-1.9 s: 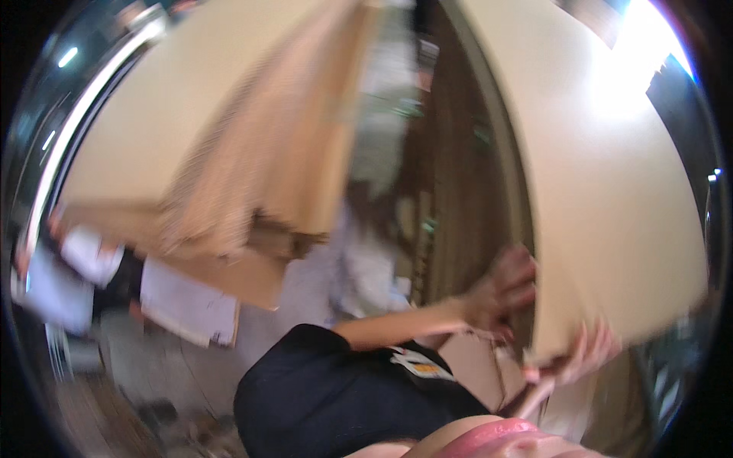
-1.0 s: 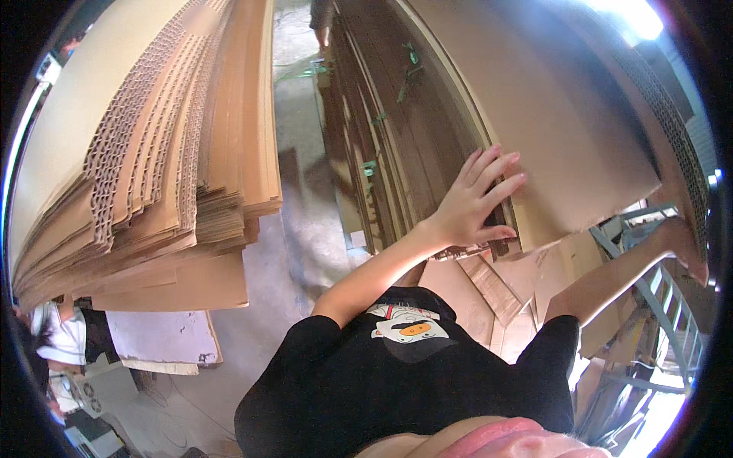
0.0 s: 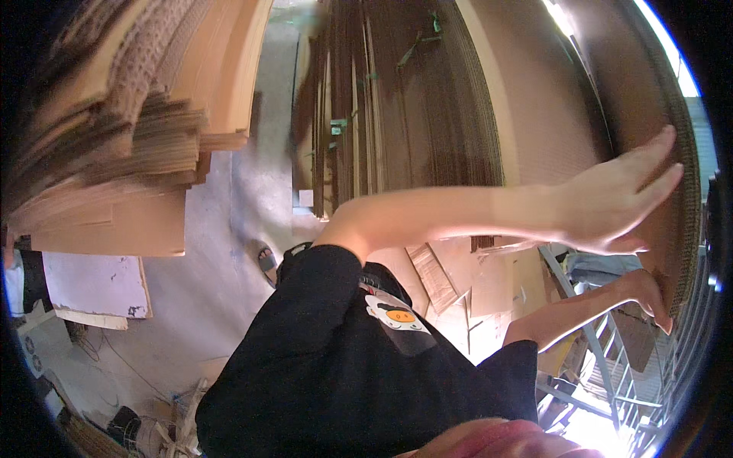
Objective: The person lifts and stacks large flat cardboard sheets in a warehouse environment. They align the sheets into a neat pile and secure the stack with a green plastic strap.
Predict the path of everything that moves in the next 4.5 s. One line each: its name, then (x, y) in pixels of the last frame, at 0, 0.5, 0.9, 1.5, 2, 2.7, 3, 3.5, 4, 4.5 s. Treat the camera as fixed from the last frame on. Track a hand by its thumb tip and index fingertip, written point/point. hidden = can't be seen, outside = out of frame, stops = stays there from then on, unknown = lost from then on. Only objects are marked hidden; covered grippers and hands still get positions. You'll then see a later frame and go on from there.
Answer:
thin bundle of cardboard sheets: (641, 103) (634, 104) (633, 93) (599, 37) hidden hidden hidden hidden hidden hidden
left hand: (635, 256)/(673, 169) (612, 207)/(656, 179) (573, 204)/(595, 209) (596, 42)/(644, 44) (549, 228)/(613, 138) unknown
right hand: (657, 339)/(680, 307) (618, 248)/(638, 238) (578, 248)/(587, 232) (618, 193)/(637, 182) unknown

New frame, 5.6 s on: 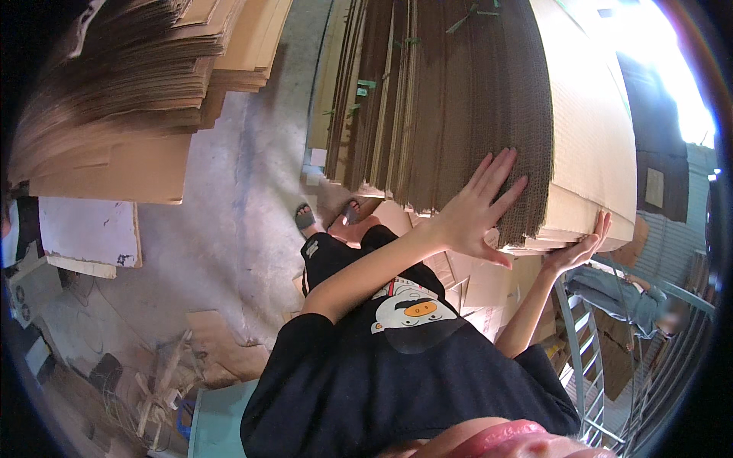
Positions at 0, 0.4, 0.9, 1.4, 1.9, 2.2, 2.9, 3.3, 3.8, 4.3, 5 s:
left hand: (512, 268)/(525, 176) (510, 267)/(517, 175) (496, 254)/(507, 168) (491, 246)/(502, 163) (535, 248)/(547, 158) (539, 226)/(539, 148) (534, 217)/(522, 132) (533, 218)/(514, 130) (516, 226)/(491, 138) (528, 229)/(488, 124) (522, 227)/(493, 131)
right hand: (600, 239)/(601, 210) (598, 241)/(600, 212) (590, 237)/(593, 211) (586, 227)/(591, 207) (578, 221)/(591, 203) (592, 229)/(599, 210) (594, 230)/(598, 208) (591, 229)/(594, 205) (574, 226)/(585, 207) stops

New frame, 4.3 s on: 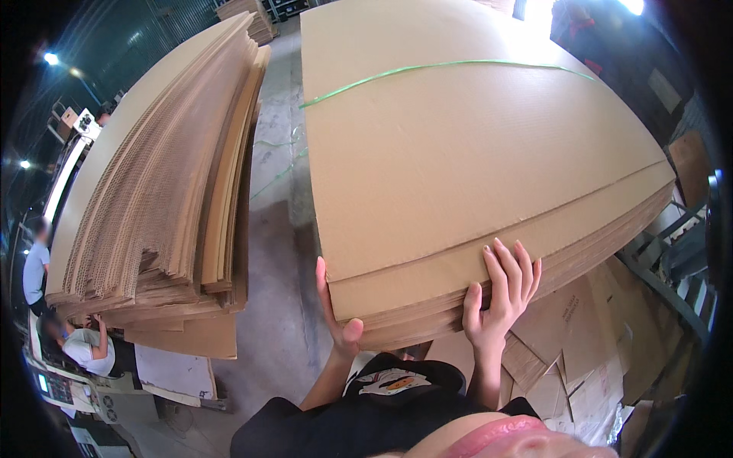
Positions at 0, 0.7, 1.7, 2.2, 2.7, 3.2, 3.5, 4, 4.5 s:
left hand: (361, 322)/(316, 260) (367, 322)/(325, 262) (394, 334)/(339, 272) (394, 331)/(340, 272) (397, 332)/(343, 273) (396, 336)/(337, 282) (408, 354)/(341, 282) (421, 347)/(376, 294) (423, 346)/(382, 294)
right hand: (474, 280)/(487, 251) (480, 280)/(494, 249) (489, 276)/(502, 238) (485, 279)/(502, 239) (488, 290)/(497, 252) (488, 288)/(501, 255) (493, 287)/(508, 252) (482, 286)/(521, 237) (495, 275)/(518, 239)

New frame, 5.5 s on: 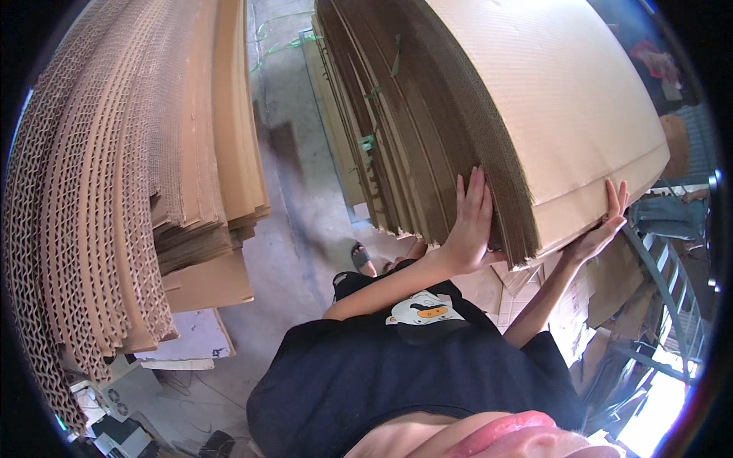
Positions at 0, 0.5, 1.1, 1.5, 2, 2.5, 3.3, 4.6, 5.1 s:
thick bundle of cardboard sheets: (550, 97) (550, 97) (567, 93) (593, 100) (619, 118) (544, 58) (552, 88) (544, 81) (544, 81)
left hand: (511, 259)/(487, 184) (526, 262)/(505, 183) (537, 264)/(512, 178) (531, 244)/(527, 195) (532, 242)/(526, 214) (513, 244)/(502, 217) (519, 246)/(512, 218) (390, 48)/(397, 64) (365, 153)/(361, 152)
right hand: (623, 220)/(607, 180) (637, 207)/(617, 173) (592, 275)/(598, 209) (653, 285)/(656, 197) (698, 277)/(689, 196) (564, 259)/(571, 211) (569, 260)/(576, 210) (560, 269)/(570, 231) (557, 251)/(586, 235)

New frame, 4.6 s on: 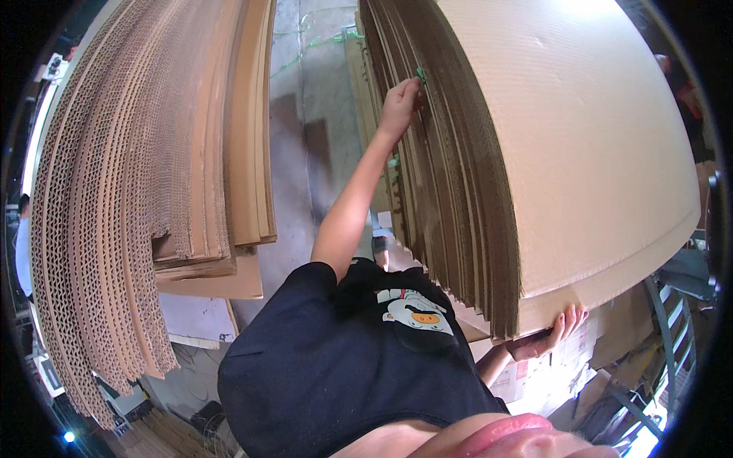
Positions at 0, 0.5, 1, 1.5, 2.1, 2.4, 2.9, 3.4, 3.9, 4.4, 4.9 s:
green plastic strap: (420, 78) (422, 91) (422, 91) (429, 98) (423, 69) (416, 70) (411, 71) (403, 76) (404, 87) (401, 78) (417, 80)
left hand: (414, 79)/(421, 96) (390, 172)/(386, 169) (388, 141)/(387, 139) (423, 71)/(420, 88) (426, 77)/(422, 79) (422, 70)/(421, 82) (413, 73)/(419, 87) (388, 73)/(400, 76) (369, 86)/(373, 100) (359, 70)/(372, 69) (403, 65)/(410, 87)
right hand: (538, 350)/(561, 314) (539, 333)/(576, 321) (542, 320)/(580, 305) (534, 345)/(577, 322) (546, 351)/(579, 315) (541, 345)/(576, 309) (541, 347)/(575, 308) (553, 338)/(575, 316) (540, 345)/(571, 308) (543, 346)/(577, 313) (548, 339)/(579, 308)

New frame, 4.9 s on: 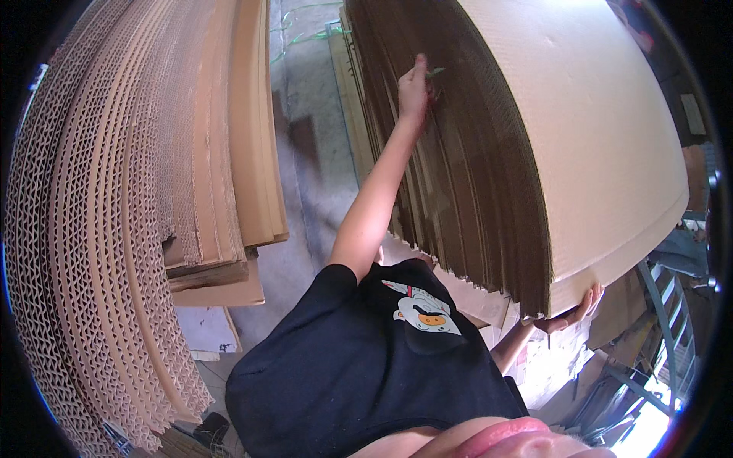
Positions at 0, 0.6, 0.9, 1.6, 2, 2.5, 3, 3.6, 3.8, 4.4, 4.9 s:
green plastic strap: (433, 73) (438, 152) (449, 212) (545, 311) (586, 368) (597, 295) (617, 260) (642, 245) (647, 261) (670, 268) (676, 235)
left hand: (417, 58)/(424, 80) (419, 132)/(429, 164) (422, 194)/(430, 228) (519, 396)/(499, 389) (563, 413)/(587, 384) (620, 315)/(600, 315) (627, 320)/(631, 310) (671, 207)/(679, 195) (668, 210)/(677, 197) (673, 211)/(679, 201) (681, 197)/(675, 198)
right hand: (567, 321)/(592, 290) (567, 319)/(592, 286) (564, 326)/(586, 285) (564, 322)/(547, 338) (574, 430)/(553, 431) (579, 366)/(582, 363) (630, 267)/(617, 271) (630, 249)/(627, 249) (664, 282)/(662, 284) (687, 282)/(679, 287) (698, 259)/(690, 265)

